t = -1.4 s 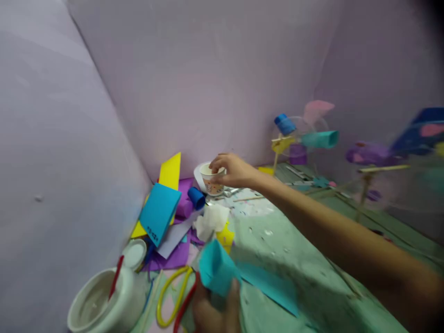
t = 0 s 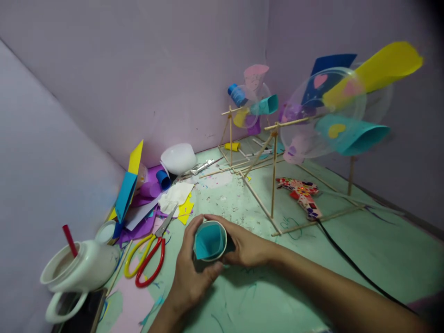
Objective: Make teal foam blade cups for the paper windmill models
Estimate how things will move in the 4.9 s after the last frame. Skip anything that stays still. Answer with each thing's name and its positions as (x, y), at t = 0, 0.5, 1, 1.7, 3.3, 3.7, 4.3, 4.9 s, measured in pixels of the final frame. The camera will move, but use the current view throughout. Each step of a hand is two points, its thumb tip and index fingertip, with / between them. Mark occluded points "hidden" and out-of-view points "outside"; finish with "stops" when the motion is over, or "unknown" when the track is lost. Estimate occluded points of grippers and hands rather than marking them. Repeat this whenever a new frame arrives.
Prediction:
teal foam tube: (208, 241) (217, 236) (221, 232) (223, 232) (226, 223) (224, 224) (219, 231) (223, 229)
small paper cup: (212, 241) (216, 241) (217, 245) (217, 243) hidden (151, 170) stops
left hand: (221, 260)/(202, 220) (228, 253)/(194, 216) (226, 254)/(220, 227) (228, 254)/(223, 232) unknown
right hand: (222, 263)/(203, 217) (210, 268)/(203, 210) (212, 250)/(208, 210) (213, 250)/(207, 219) (225, 217)/(220, 208) (220, 228)/(216, 210) (221, 224)/(216, 206) (218, 228)/(220, 220)

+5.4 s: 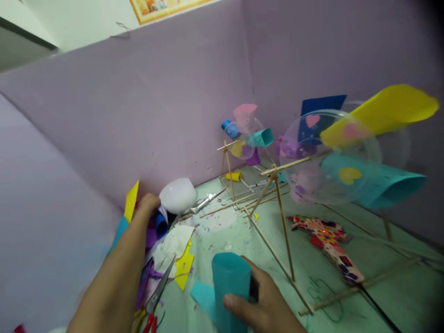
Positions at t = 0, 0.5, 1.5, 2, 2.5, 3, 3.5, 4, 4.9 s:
teal foam tube: (233, 290) (237, 268) (229, 263) (228, 278) (220, 301) (222, 295) (215, 322) outside (217, 296)
small paper cup: hidden hidden (206, 297) (141, 197) (147, 196) (144, 216) stops

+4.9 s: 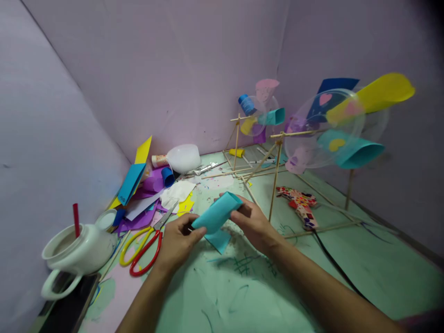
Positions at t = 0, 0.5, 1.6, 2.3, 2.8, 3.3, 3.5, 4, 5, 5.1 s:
teal foam tube: (217, 214) (222, 228) (208, 227) (211, 225) (209, 215) (211, 216) (208, 215) (213, 217) (224, 233) (224, 232)
left hand: (206, 228)/(204, 224) (215, 233)/(219, 230) (199, 225)/(196, 238) (209, 229)/(200, 242) (215, 234)/(201, 247) (212, 227)/(203, 243) (207, 226)/(198, 240) (212, 232)/(201, 249) (152, 247)/(154, 240) (153, 247)/(155, 239)
right hand: (231, 209)/(222, 201) (219, 235)/(213, 223) (214, 231)/(220, 220) (216, 225)/(216, 231) (214, 229)/(217, 232) (214, 227)/(220, 229) (225, 204)/(223, 217) (218, 218)/(219, 224) (217, 227)/(219, 228) (217, 227)/(219, 230)

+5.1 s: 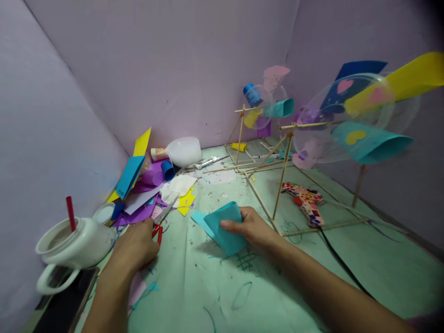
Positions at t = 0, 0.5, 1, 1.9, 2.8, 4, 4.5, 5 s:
teal foam tube: (226, 228) (229, 223) (237, 216) (232, 219) (231, 220) (230, 225) (230, 228) (233, 230)
red and yellow scissors: (154, 229) (142, 228) (173, 214) (195, 232) (194, 233) (196, 234) (197, 236) (199, 239)
left hand: (152, 242)/(154, 234) (138, 235)/(138, 215) (184, 216)/(182, 209) (190, 241)/(198, 216) (189, 238)/(199, 216) (194, 239)/(204, 223) (199, 239)/(210, 234) (204, 242)/(212, 244)
right hand: (219, 224)/(221, 226) (222, 219)/(222, 219) (230, 210)/(229, 210) (226, 217)/(224, 216) (226, 219)/(225, 218) (222, 226)/(221, 227) stops

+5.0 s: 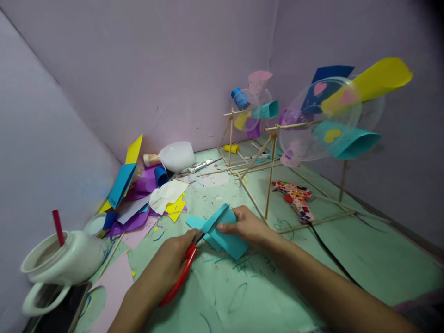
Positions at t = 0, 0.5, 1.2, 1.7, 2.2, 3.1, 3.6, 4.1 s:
teal foam tube: (227, 232) (222, 239) (213, 221) (201, 227) (187, 224) (179, 224) (174, 220) (189, 221)
red and yellow scissors: (193, 244) (197, 246) (155, 234) (150, 238) stops
dark blue foam tube: (161, 175) (161, 175) (161, 175) (161, 175) (161, 175) (161, 175) (197, 197) (207, 208)
left hand: (197, 247)/(206, 248) (197, 245)/(206, 236) (154, 232)/(149, 221) (209, 240)/(195, 208) (196, 232)/(180, 212) (179, 238)/(159, 219) (186, 225)/(178, 215) (202, 231)/(194, 216)
right hand: (216, 230)/(215, 230) (212, 238)/(210, 238) (215, 215)/(207, 206) (207, 249)/(196, 209) (213, 205)/(210, 196) (144, 169)/(147, 166) (200, 190)/(197, 195) (204, 231)/(206, 200)

